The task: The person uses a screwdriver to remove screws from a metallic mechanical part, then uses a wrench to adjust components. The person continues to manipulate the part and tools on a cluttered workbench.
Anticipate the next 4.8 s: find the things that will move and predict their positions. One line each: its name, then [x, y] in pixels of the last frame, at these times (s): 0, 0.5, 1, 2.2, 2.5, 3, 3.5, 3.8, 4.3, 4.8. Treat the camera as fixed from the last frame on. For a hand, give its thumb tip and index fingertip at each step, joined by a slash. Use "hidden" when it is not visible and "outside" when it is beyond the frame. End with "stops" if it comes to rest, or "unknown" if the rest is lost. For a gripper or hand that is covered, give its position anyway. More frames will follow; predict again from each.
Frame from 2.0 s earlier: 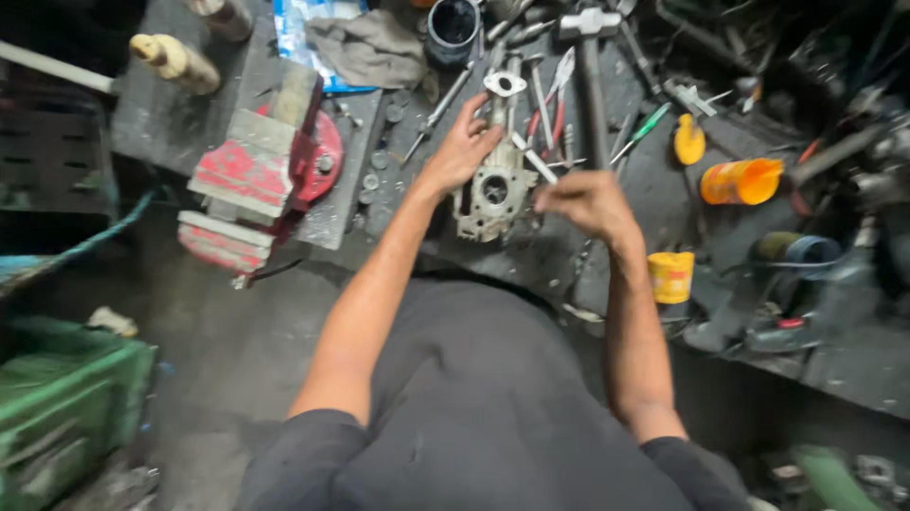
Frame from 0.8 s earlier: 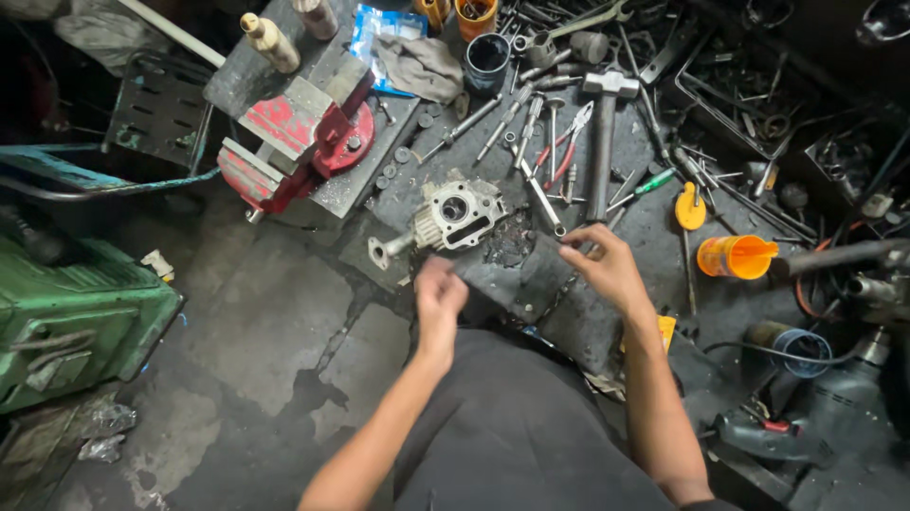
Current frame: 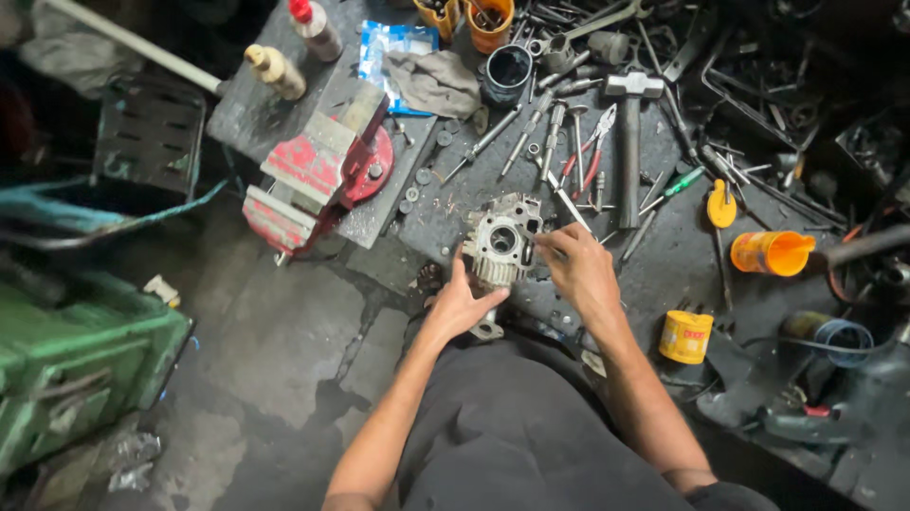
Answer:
metal cylinder head with intake pipe: [502, 246] [524, 268] [528, 280] [537, 265] [525, 235] [468, 222] stops
thin flat metal screwdriver-like tool: [560, 251] [543, 289] [542, 317] [602, 283] [590, 267] [504, 267] [503, 260] [495, 266] [506, 264] [498, 272]
left hand: [501, 295]/[451, 250] [519, 315]/[498, 274] [517, 328]/[510, 312] [524, 315]/[508, 274] [512, 267]/[505, 252] [483, 263]/[458, 210] [465, 252]/[450, 201] stops
right hand: [543, 248]/[541, 238] [529, 288]/[532, 274] [531, 305]/[536, 294] [595, 276]/[603, 268] [579, 266]/[586, 256] [497, 259]/[498, 257] [489, 256]/[493, 255] [486, 260]/[490, 254] [497, 258]/[506, 255] [489, 273]/[494, 272]

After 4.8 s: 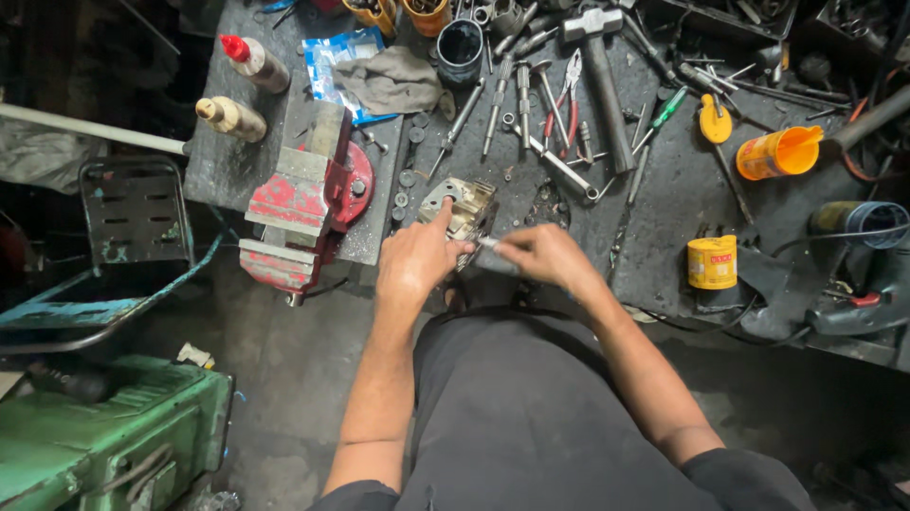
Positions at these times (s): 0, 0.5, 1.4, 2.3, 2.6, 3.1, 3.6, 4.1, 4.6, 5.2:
right hand: [498, 254]/[503, 251] [502, 246]/[506, 242] [501, 250]/[508, 245] [498, 253]/[504, 247] [491, 250]/[497, 243] [503, 235]/[516, 238] [498, 249]/[504, 241] [499, 247]/[506, 239] [507, 241]/[519, 238] [497, 241]/[502, 240]

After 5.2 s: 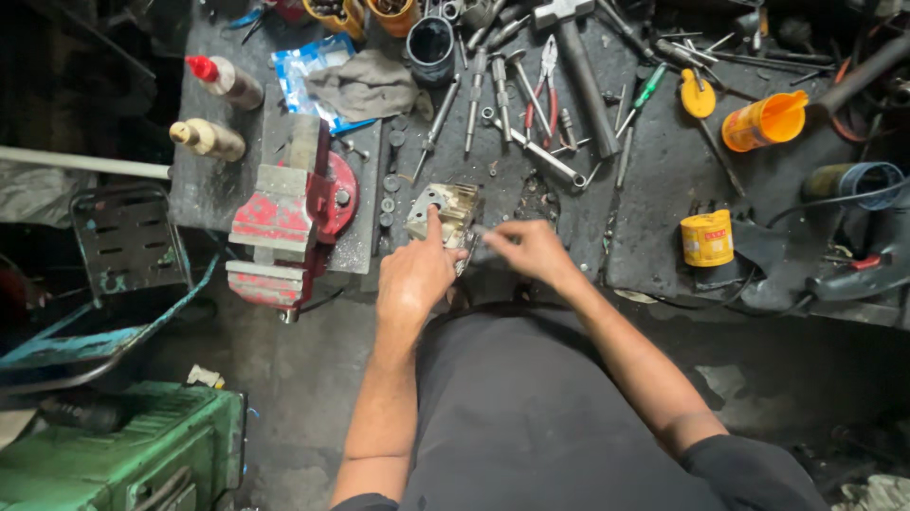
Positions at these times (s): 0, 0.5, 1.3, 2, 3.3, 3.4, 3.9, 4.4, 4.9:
metal cylinder head with intake pipe: [444, 216] [441, 214] [431, 220] [434, 218] [435, 230] [435, 229] [435, 231] [436, 228] [446, 234]
thin flat metal screwdriver-like tool: [502, 238] [491, 240] [482, 236] [482, 245] [488, 257] [484, 263] [485, 256] [491, 294] [500, 258]
left hand: [462, 249]/[425, 204] [453, 245]/[424, 197] [438, 255]/[413, 203] [443, 251]/[414, 201] [437, 278]/[412, 217] [437, 280]/[411, 218] [440, 279]/[415, 219] [444, 273]/[415, 212] [473, 279]/[420, 230]
right hand: [491, 237]/[495, 234] [482, 245]/[483, 244] [472, 240]/[479, 233] [473, 252]/[475, 246] [476, 256]/[483, 254] [473, 267]/[479, 261] [476, 258]/[479, 255] [488, 309]/[500, 317] [486, 256]/[491, 251]

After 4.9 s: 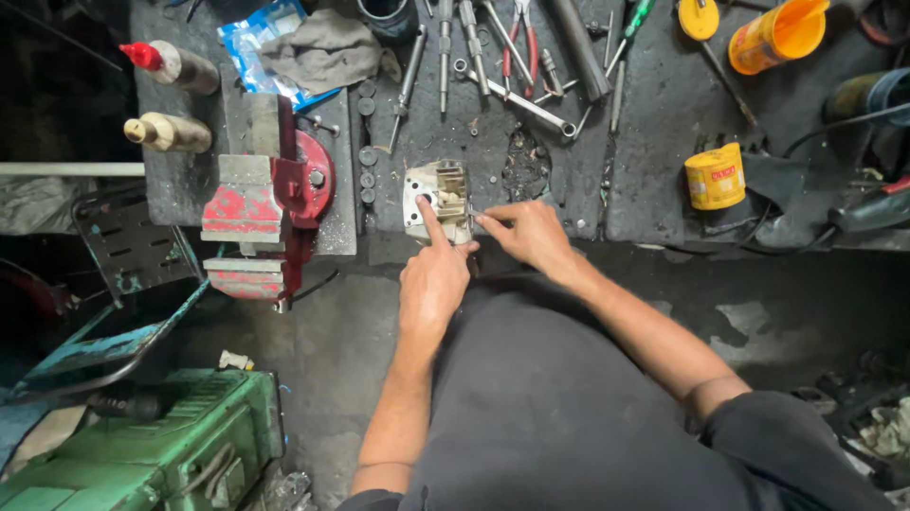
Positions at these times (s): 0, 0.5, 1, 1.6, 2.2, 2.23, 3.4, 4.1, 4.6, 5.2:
metal cylinder head with intake pipe: [438, 202] [440, 196] [419, 169] [446, 181] [460, 173] [462, 174] [467, 168] stops
thin flat metal screwdriver-like tool: [498, 220] [538, 205] [548, 238] [526, 199] [503, 188] [508, 185] [542, 173] [542, 181] [552, 160] [534, 172]
left hand: [471, 246]/[411, 201] [477, 236]/[417, 193] [415, 218]/[390, 187] [471, 120]/[441, 123] [454, 137]/[455, 120] [457, 139]/[457, 121] [471, 143]/[471, 128] stops
right hand: [482, 220]/[488, 213] [500, 191]/[503, 179] [531, 239]/[530, 230] [520, 203]/[522, 203] [489, 190]/[503, 187] [492, 185]/[507, 181] [503, 183]/[524, 178] [501, 184]/[517, 172] [502, 169]/[522, 158] [500, 167]/[524, 166]

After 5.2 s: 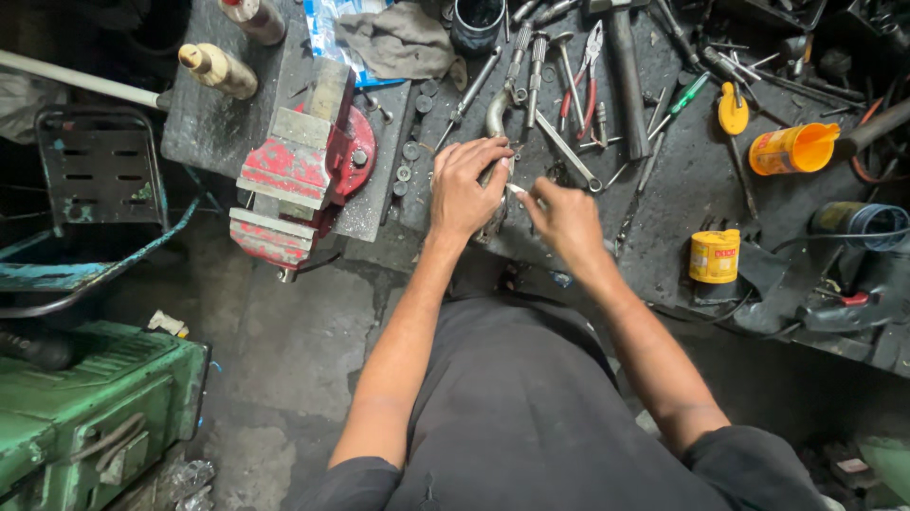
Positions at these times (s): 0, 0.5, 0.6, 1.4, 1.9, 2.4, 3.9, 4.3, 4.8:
thin flat metal screwdriver-like tool: [547, 209] [565, 208] [572, 200] [531, 201] [568, 190] [556, 204] [548, 213] [544, 225] [552, 189]
left hand: [504, 162]/[507, 153] [500, 164]/[503, 156] [501, 164]/[504, 155] [496, 159]/[499, 151] [499, 158]/[500, 152] [503, 158]/[506, 150] [498, 157]/[498, 148] [498, 157]/[498, 147] [493, 154]/[492, 138]
right hand: [518, 196]/[539, 201] [508, 203]/[526, 201] [516, 194]/[535, 190] [509, 202]/[522, 196] [506, 206]/[520, 198] [514, 200]/[527, 193] [508, 197]/[524, 189] [508, 193]/[525, 196] [522, 180]/[526, 181]

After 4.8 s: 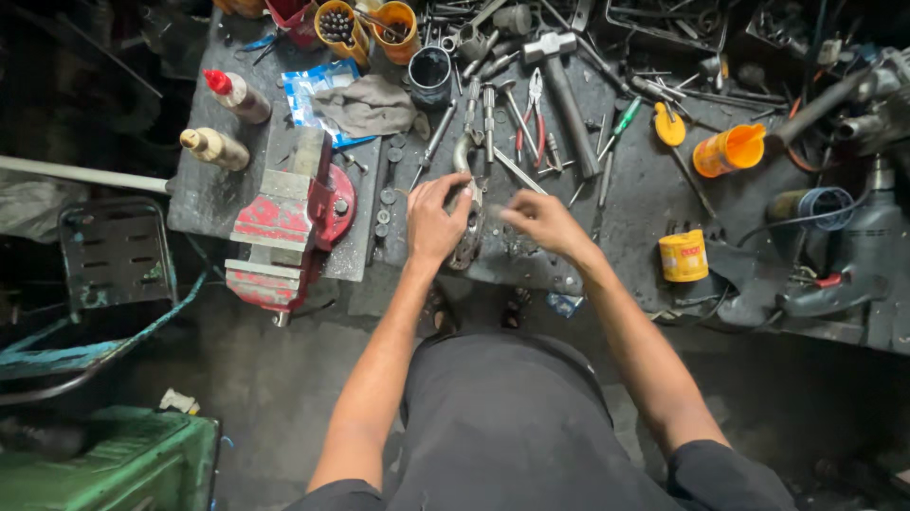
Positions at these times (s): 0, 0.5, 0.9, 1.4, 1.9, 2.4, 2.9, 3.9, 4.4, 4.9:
metal cylinder head with intake pipe: [465, 220] [460, 218] [492, 233] [502, 232] [508, 229] stops
thin flat metal screwdriver-like tool: [529, 219] [551, 305] [622, 253] [553, 210] [568, 213] [566, 215] [569, 212] [565, 198] [560, 191] [562, 213]
left hand: [467, 192]/[464, 179] [480, 142]/[454, 149] [407, 234]/[421, 221] [431, 261]/[426, 249] [435, 256]/[428, 240] [430, 251]/[424, 237] stops
right hand: [499, 214]/[504, 215] [544, 271]/[536, 261] [600, 253]/[610, 212] [525, 205]/[538, 211] [537, 217]/[546, 219] [538, 214]/[549, 219] [528, 220]/[540, 224] [528, 198]/[543, 209] [530, 200]/[550, 210] [524, 211]/[540, 211]

